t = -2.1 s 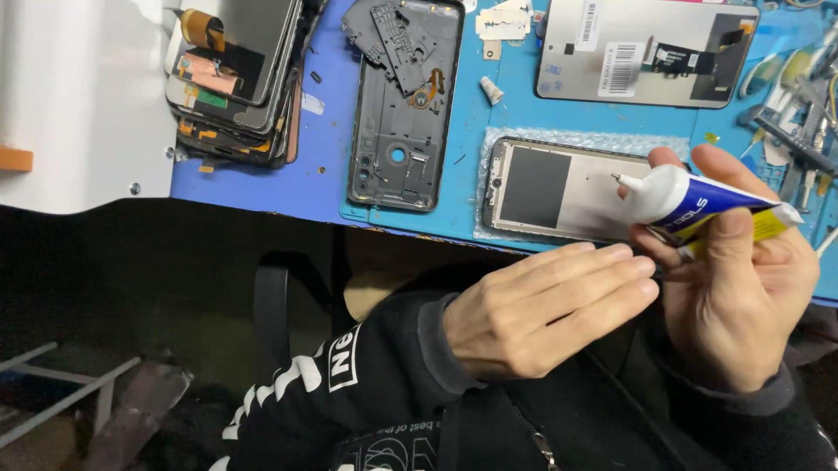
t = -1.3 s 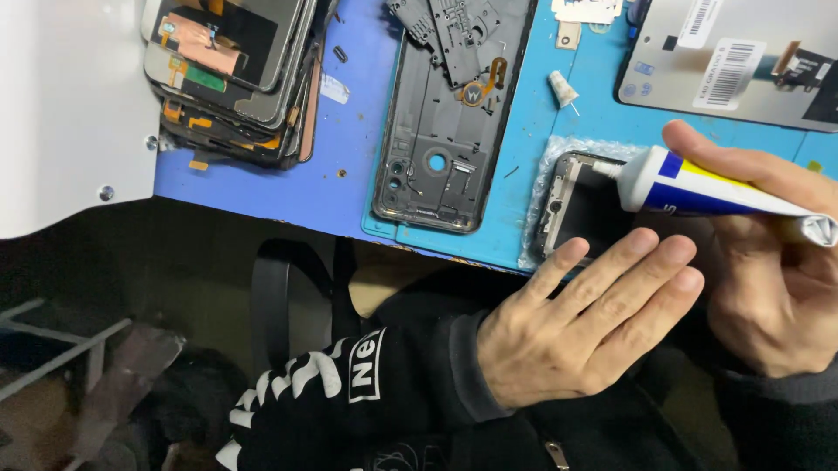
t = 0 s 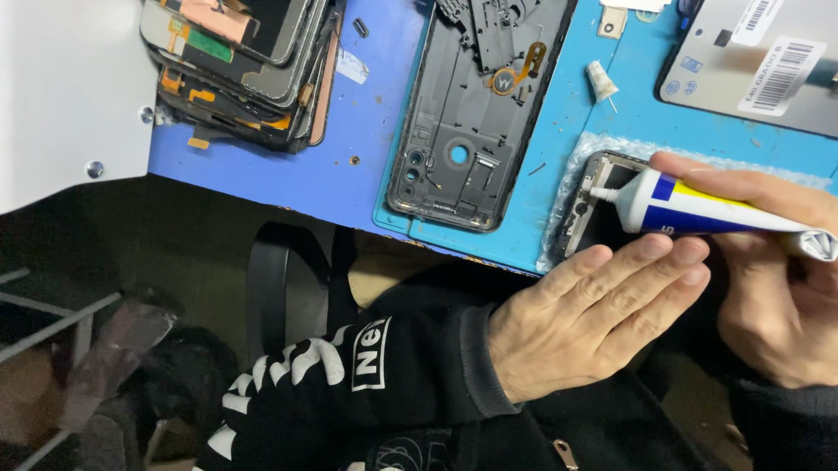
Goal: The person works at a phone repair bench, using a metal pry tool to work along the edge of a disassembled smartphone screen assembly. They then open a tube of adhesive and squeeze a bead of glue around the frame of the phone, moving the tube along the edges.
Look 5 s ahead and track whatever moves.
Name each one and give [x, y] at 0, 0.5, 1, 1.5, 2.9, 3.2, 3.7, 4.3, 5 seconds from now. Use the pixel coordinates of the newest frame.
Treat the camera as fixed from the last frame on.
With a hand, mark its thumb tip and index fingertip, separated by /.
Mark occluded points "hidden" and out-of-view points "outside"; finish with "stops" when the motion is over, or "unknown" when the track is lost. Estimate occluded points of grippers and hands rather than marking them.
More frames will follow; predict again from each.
right hand: [728, 187]/[678, 167] [739, 198]/[699, 183] [739, 199]/[702, 176] [735, 192]/[696, 172] [734, 203]/[724, 184] [740, 203]/[722, 187] [744, 202]/[729, 186] [741, 197]/[732, 182] [735, 185]/[721, 156]

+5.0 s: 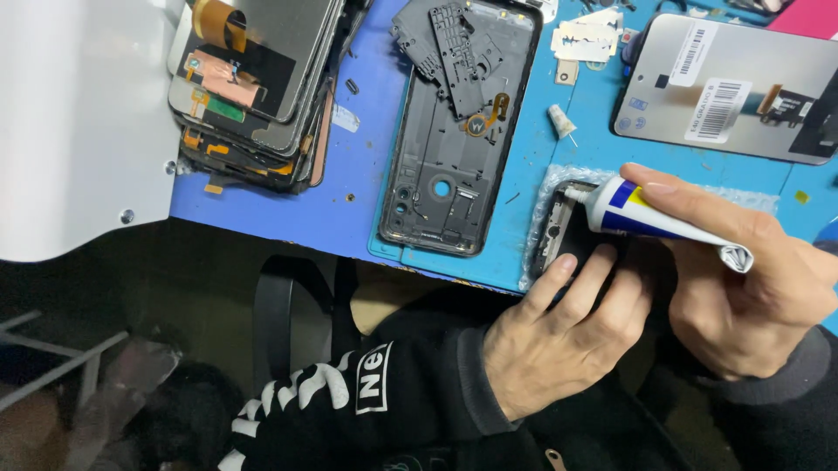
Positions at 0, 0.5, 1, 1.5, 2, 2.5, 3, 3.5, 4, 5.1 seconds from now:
white and blue glue tube: [659, 220] [660, 215] [662, 211] [663, 213] [662, 216] [666, 214] [671, 216] [677, 217] [683, 219] [695, 223]
right hand: [678, 206]/[660, 183] [675, 204]/[664, 178] [670, 201]/[667, 180] [674, 199]/[669, 185] [676, 207]/[671, 183] [683, 196]/[680, 191] [690, 201]/[682, 195] [703, 207]/[691, 198] [700, 210]/[698, 202] [703, 220]/[711, 203]

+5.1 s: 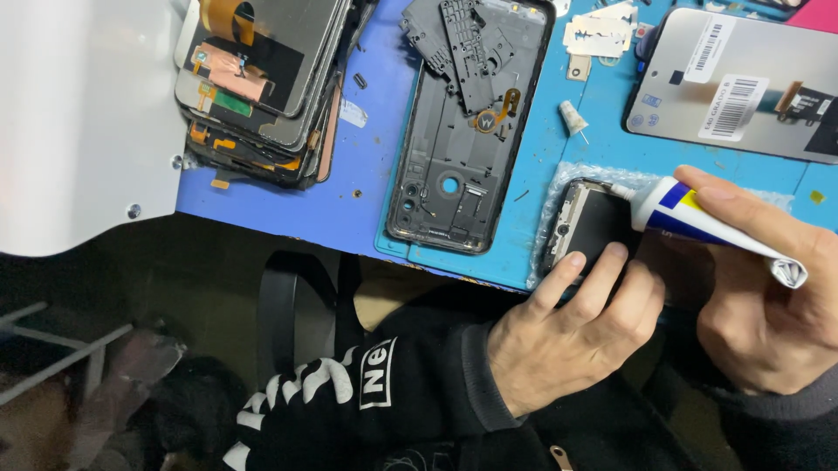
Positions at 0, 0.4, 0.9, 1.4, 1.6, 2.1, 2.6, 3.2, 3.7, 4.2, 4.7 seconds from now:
white and blue glue tube: [707, 225] [714, 226] [723, 228] [728, 228] [733, 230] [740, 233] [744, 236] [759, 240] [779, 243] [791, 247] [800, 250]
left hand: [630, 316]/[644, 283] [632, 315]/[645, 282] [633, 314]/[647, 285] [633, 316]/[646, 286] [632, 316]/[647, 286] [629, 311]/[646, 283] [629, 310]/[647, 283] [627, 313]/[648, 280] [625, 303]/[652, 281] [627, 296]/[656, 280] [626, 296]/[654, 282]
right hand: [715, 221]/[724, 205] [725, 223]/[725, 205] [739, 226]/[739, 207] [738, 220]/[747, 207] [743, 228]/[749, 215] [751, 230]/[757, 217] [760, 227]/[761, 219] [765, 228]/[780, 207] [779, 229]/[802, 204] [792, 235]/[815, 215] [803, 237]/[823, 217]

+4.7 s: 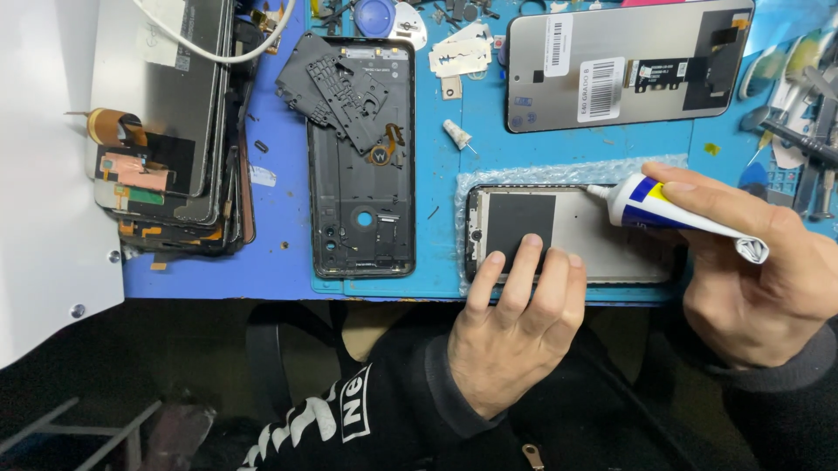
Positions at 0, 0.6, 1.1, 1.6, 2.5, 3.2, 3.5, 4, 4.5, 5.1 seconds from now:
white and blue glue tube: [678, 213] [694, 212] [705, 213] [718, 213] [746, 215] [762, 216] [770, 216] [787, 212] [797, 213] [794, 225]
left hand: [557, 282]/[570, 266] [558, 286]/[570, 265] [565, 281]/[570, 264] [567, 285]/[576, 260] [581, 300]/[579, 258] stops
right hand: [683, 199]/[683, 181] [697, 202]/[701, 184] [708, 210]/[711, 189] [721, 204]/[727, 186] [750, 204]/[756, 191] [765, 207]/[778, 194] [775, 204]/[782, 187] [797, 203]/[801, 186] [799, 204]/[810, 177] [793, 219]/[811, 200]

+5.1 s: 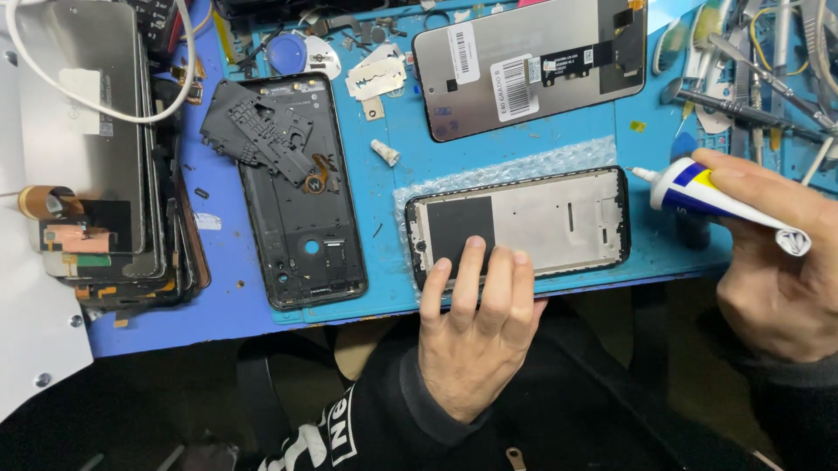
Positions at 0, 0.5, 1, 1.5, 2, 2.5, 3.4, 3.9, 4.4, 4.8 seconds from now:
white and blue glue tube: [719, 200] [714, 202] [722, 205] [720, 213] [712, 223] [695, 240] [683, 260] [682, 270] [685, 277] [684, 284]
left hand: [539, 300]/[523, 258] [540, 301]/[524, 259] [541, 299]/[524, 259] [540, 299]/[524, 260] [544, 304]/[525, 261] [542, 301]/[527, 257] [510, 284]/[530, 258] [515, 284]/[531, 259] [517, 283]/[536, 254] [525, 287]/[537, 253]
right hand: [719, 194]/[729, 175] [712, 194]/[724, 173] [719, 199]/[726, 178] [718, 208]/[730, 187] [713, 214]/[722, 191] [718, 230]/[711, 207] [727, 265]/[704, 231] [729, 284]/[703, 236] [723, 300]/[706, 246] [714, 309]/[708, 256]

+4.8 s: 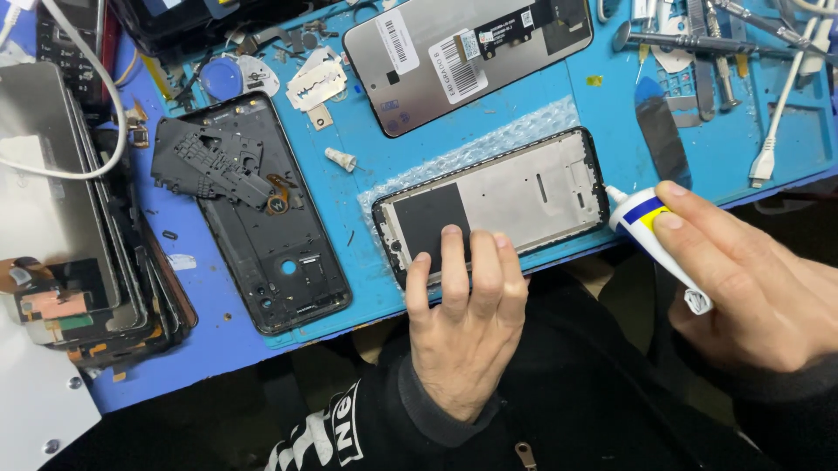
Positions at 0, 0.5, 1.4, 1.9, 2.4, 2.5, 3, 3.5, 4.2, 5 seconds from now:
white and blue glue tube: [656, 243] [658, 249] [663, 262] [673, 276] [669, 273] [666, 270] [670, 277] [666, 280] [664, 286] [660, 292]
left hand: [501, 272]/[502, 238] [528, 275]/[505, 234] [532, 281]/[506, 235] stops
right hand: [693, 263]/[671, 211] [697, 262]/[673, 213] [703, 290]/[680, 233] [698, 299]/[703, 259] [693, 288]/[691, 244] [690, 287]/[688, 244] [695, 287]/[690, 245] [689, 298]/[688, 250] [688, 301]/[686, 260] [685, 310]/[686, 261]

